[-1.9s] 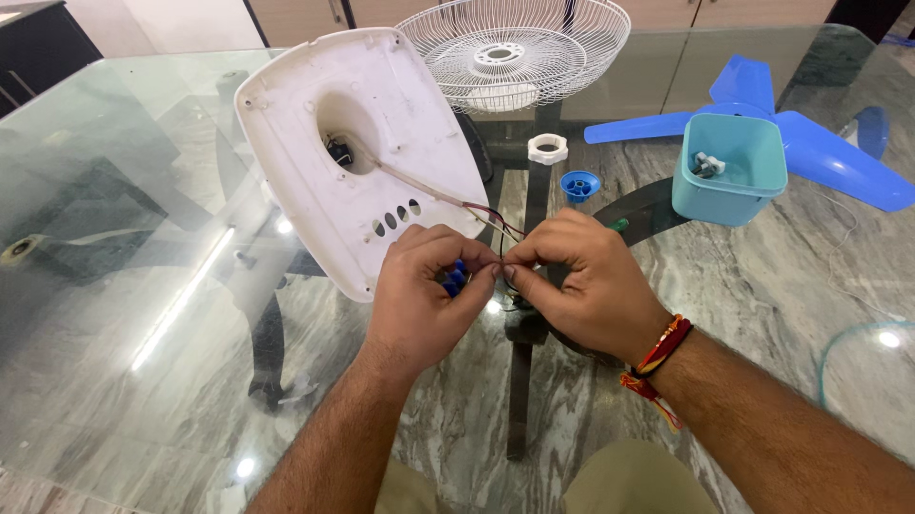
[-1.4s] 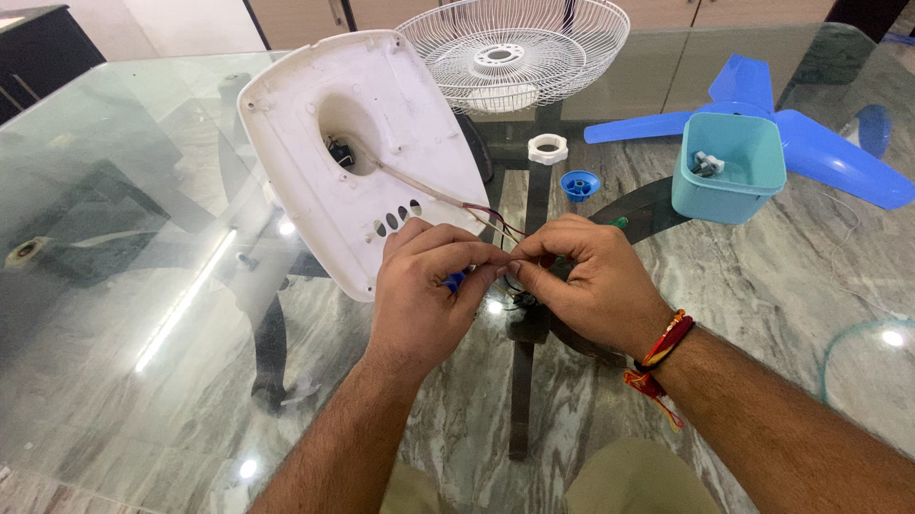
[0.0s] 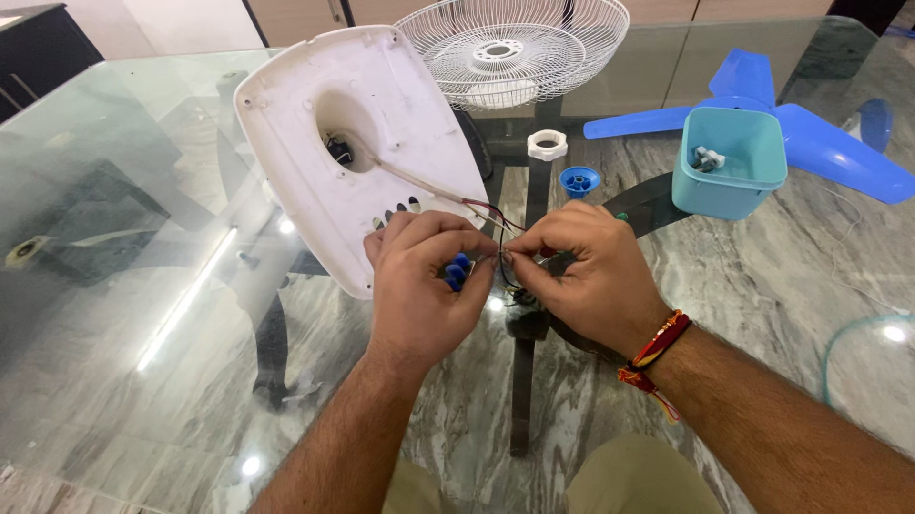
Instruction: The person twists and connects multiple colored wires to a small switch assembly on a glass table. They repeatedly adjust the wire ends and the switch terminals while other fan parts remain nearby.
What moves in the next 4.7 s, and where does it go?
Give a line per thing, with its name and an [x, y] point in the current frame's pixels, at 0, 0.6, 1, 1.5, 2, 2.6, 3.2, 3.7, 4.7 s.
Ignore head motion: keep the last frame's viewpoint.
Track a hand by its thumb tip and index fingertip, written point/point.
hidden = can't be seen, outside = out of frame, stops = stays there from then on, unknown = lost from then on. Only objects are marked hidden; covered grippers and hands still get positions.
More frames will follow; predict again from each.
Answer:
switch assembly with blue buttons: [456, 273] [455, 271] [454, 270] hidden hidden hidden [455, 302] stops
bundle of colored wires: [502, 236] [502, 236] [503, 234] [519, 233] [543, 229] [546, 235] [534, 235] [534, 244] [528, 246]
left hand: [484, 268]/[487, 252] [486, 269]/[486, 265] [483, 270]/[490, 247] [518, 220]/[521, 214] [529, 230]/[532, 228] [536, 239]/[540, 232] [527, 229]/[523, 227] [538, 254]/[537, 243] [535, 245]/[535, 238]
right hand: [513, 265]/[514, 253] [512, 280]/[508, 265] [515, 261]/[516, 248] [545, 237]/[526, 217] [566, 232]/[562, 211] [565, 243]/[563, 244] [547, 244]/[546, 221] [565, 238]/[559, 248] [556, 233]/[550, 247]

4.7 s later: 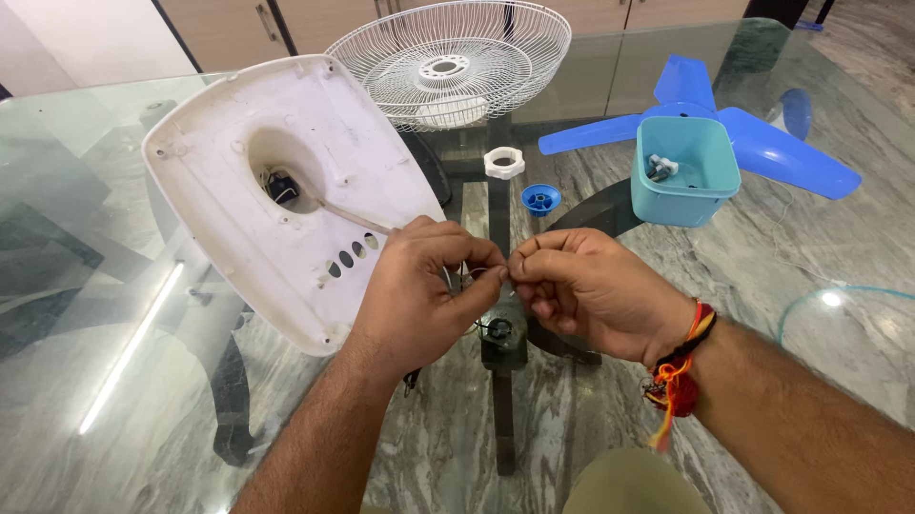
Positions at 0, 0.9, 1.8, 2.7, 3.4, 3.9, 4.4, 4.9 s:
left hand: [497, 276]/[497, 268] [484, 266]/[482, 261] [486, 270]/[489, 268] [489, 274]/[486, 266] [483, 263]/[486, 256] [493, 279]/[489, 268] [481, 271]/[476, 262] [461, 267]/[461, 262]
right hand: [517, 259]/[513, 273] [513, 268]/[501, 270] [511, 273]/[509, 269] [514, 271]/[507, 272] [507, 278]/[500, 257] [510, 277]/[505, 269] [500, 276]/[490, 258] [509, 260]/[501, 252]

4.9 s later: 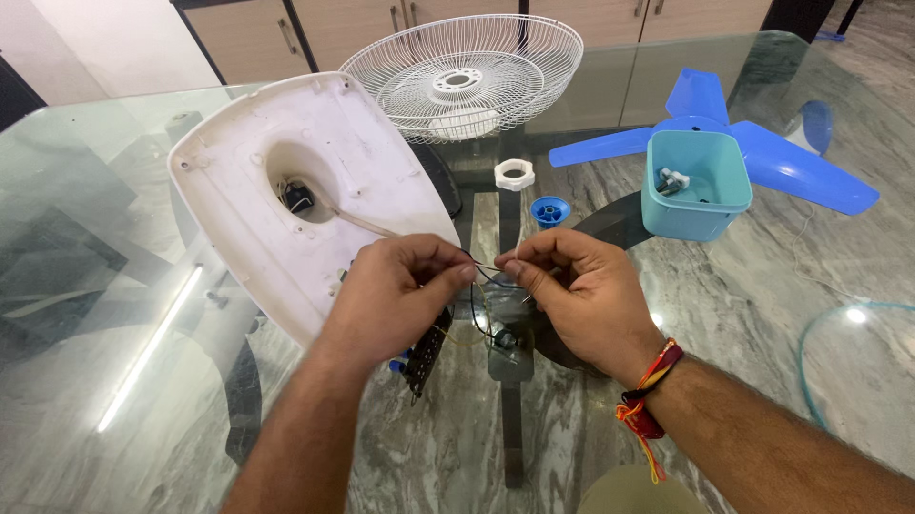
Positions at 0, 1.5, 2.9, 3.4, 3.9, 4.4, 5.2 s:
switch assembly with blue buttons: [423, 354] [438, 315] [453, 259] [430, 248] [461, 274] stops
left hand: [469, 278]/[469, 272] [445, 370]/[462, 267] [480, 294]/[466, 226] [463, 275]/[434, 215] [490, 317]/[478, 225] [485, 313]/[477, 225] [480, 312]/[476, 236]
right hand: [516, 271]/[509, 263] [514, 271]/[501, 259] [524, 265]/[508, 263] [509, 280]/[500, 267] [506, 283]/[496, 273] stops

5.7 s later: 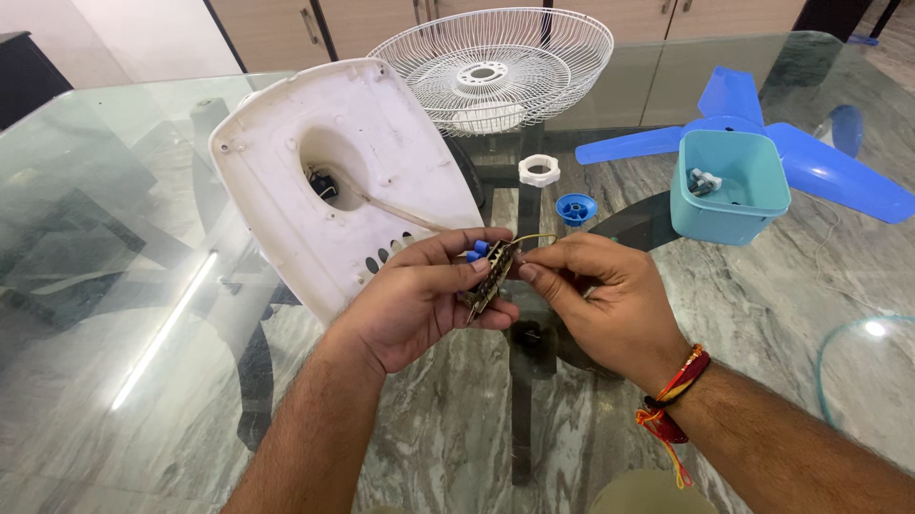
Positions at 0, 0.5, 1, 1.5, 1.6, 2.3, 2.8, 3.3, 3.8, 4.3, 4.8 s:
left hand: [478, 262]/[508, 236] [475, 261]/[505, 240] [479, 265]/[506, 240] [482, 268]/[509, 241] [484, 266]/[509, 243] [494, 265]/[505, 242] stops

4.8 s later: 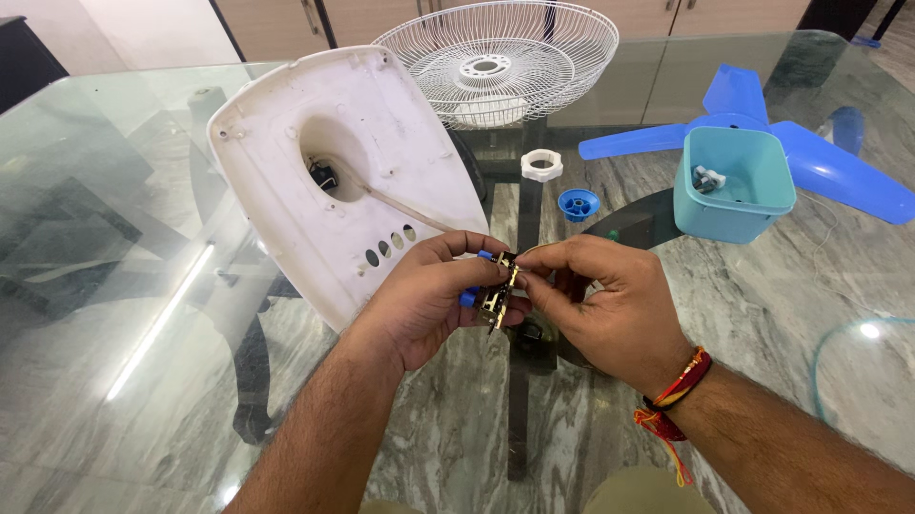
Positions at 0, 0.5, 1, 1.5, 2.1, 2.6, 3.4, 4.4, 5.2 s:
switch assembly with blue buttons: [495, 291] [500, 295] [498, 295] [505, 299] [499, 292] [442, 261] [406, 285] [412, 285] [419, 283]
bundle of colored wires: [522, 267] [525, 268] [526, 264] [533, 267] [526, 270] [494, 265] [473, 274] [486, 246] [485, 256]
left hand: [499, 264]/[507, 253] [511, 272]/[510, 256] [508, 267]/[508, 254] [517, 281]/[514, 258] [513, 273]/[508, 254] [453, 245]/[448, 217] [422, 286]/[388, 231] [433, 278]/[411, 248] [435, 278]/[417, 254]
right hand: [530, 284]/[524, 265] [531, 288]/[529, 276] [534, 287]/[531, 272] [538, 292]/[534, 283] [533, 287]/[524, 278] [528, 294]/[520, 283] [510, 330]/[485, 329] [541, 264]/[542, 240] [558, 283]/[561, 272]

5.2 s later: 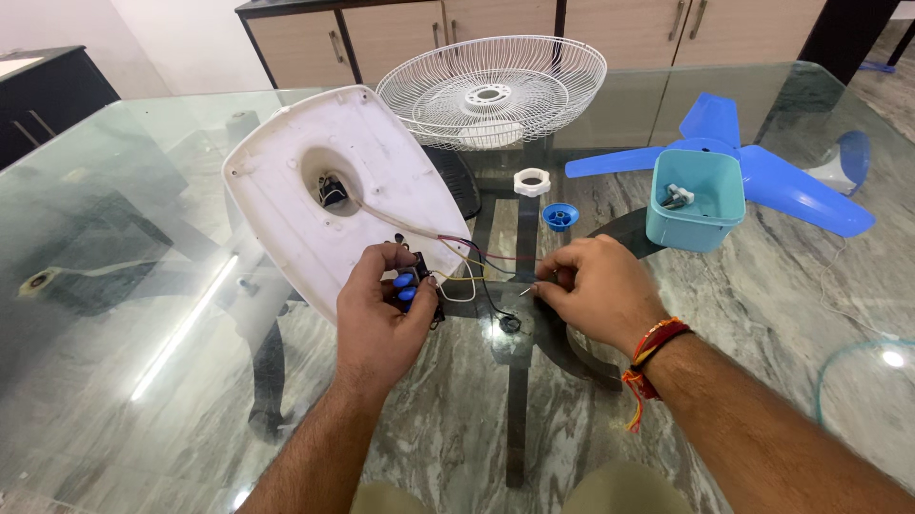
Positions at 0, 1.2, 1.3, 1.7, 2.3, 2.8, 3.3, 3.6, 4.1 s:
switch assembly with blue buttons: [415, 287] [424, 297] [425, 296] [438, 304] [436, 309] [435, 309] [438, 312] [445, 316] [451, 311]
bundle of colored wires: [478, 266] [461, 288] [462, 288] [469, 277] [468, 283] [470, 279] [474, 276] [475, 277] [482, 277]
left hand: [429, 282]/[413, 261] [410, 260]/[430, 260] [409, 260]/[429, 260] [444, 277]/[451, 266] [450, 289]/[439, 277] [451, 310]/[446, 272] [453, 298]/[448, 279] [443, 301]/[456, 277] [451, 315]/[459, 274]
right hand: [543, 291]/[547, 282] [475, 341]/[465, 333] [478, 338]/[467, 332] [496, 295]/[488, 288] [484, 312]/[473, 297] [490, 316]/[484, 305] [475, 331]/[469, 318] [475, 327]/[469, 313] [482, 322]/[476, 309]

